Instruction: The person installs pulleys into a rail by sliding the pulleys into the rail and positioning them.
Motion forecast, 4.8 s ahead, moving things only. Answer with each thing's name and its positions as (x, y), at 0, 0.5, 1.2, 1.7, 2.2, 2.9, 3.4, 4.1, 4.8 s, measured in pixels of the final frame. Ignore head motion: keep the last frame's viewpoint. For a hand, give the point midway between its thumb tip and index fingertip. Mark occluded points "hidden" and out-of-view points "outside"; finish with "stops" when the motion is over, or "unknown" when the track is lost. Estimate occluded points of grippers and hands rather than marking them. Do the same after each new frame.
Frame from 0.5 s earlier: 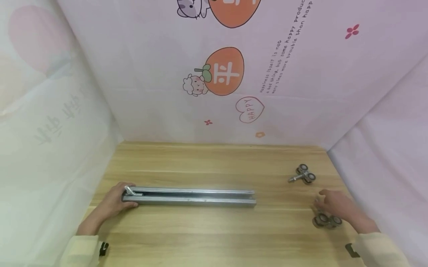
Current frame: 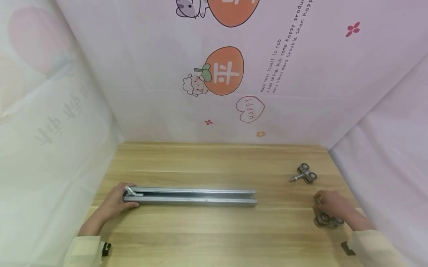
metal four-wheel pulley with bolt: (327, 219) (327, 219) (327, 218) (325, 211) (324, 216) (321, 215) (318, 215) (293, 205) (271, 199)
right hand: (320, 202) (322, 205) (322, 202) (325, 198) (331, 210) (329, 214) (326, 214) (301, 204) (280, 198)

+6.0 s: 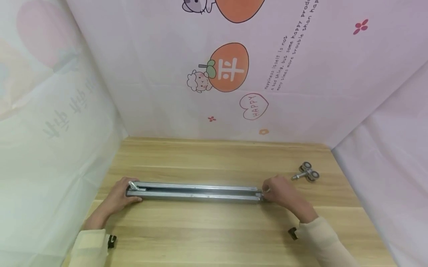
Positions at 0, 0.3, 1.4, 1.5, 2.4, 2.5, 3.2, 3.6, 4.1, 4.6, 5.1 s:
metal four-wheel pulley with bolt: (262, 195) (259, 193) (249, 192) (247, 193) (235, 193) (234, 193) (224, 192) (217, 191) (209, 191) (202, 191) (195, 191)
right hand: (268, 193) (264, 194) (252, 194) (251, 194) (240, 194) (238, 194) (230, 194) (222, 194) (213, 193) (206, 194) (199, 193)

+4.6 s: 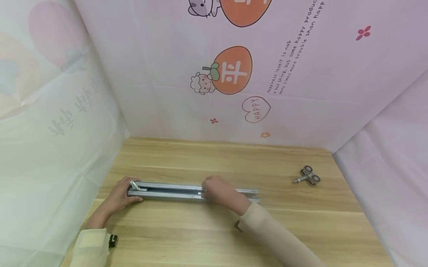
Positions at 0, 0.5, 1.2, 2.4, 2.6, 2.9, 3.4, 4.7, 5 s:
metal four-wheel pulley with bolt: (203, 192) (196, 192) stops
right hand: (207, 195) (200, 194) (195, 193) (230, 175) (249, 170) (278, 170) (298, 176) (301, 180) (302, 180)

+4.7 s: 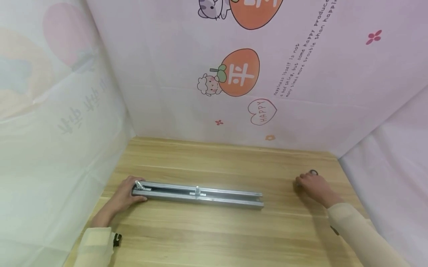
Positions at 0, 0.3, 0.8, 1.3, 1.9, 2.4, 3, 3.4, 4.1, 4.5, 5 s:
metal four-wheel pulley with bolt: (313, 174) (314, 174) (311, 174) (316, 176) (319, 181) (320, 181) (321, 182) (319, 183) (307, 189) (297, 195) (285, 200)
right hand: (306, 184) (307, 183) (314, 176) (323, 175) (328, 175) (329, 176) (331, 178) (329, 180) (315, 185) (304, 191) (292, 198)

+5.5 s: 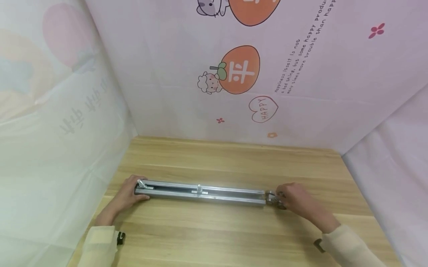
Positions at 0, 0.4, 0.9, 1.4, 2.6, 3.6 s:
metal four-wheel pulley with bolt: (275, 199) (271, 200) (270, 200) (267, 199) (257, 196) (250, 196)
right hand: (282, 198) (278, 198) (276, 199) (272, 198) (261, 196) (253, 196)

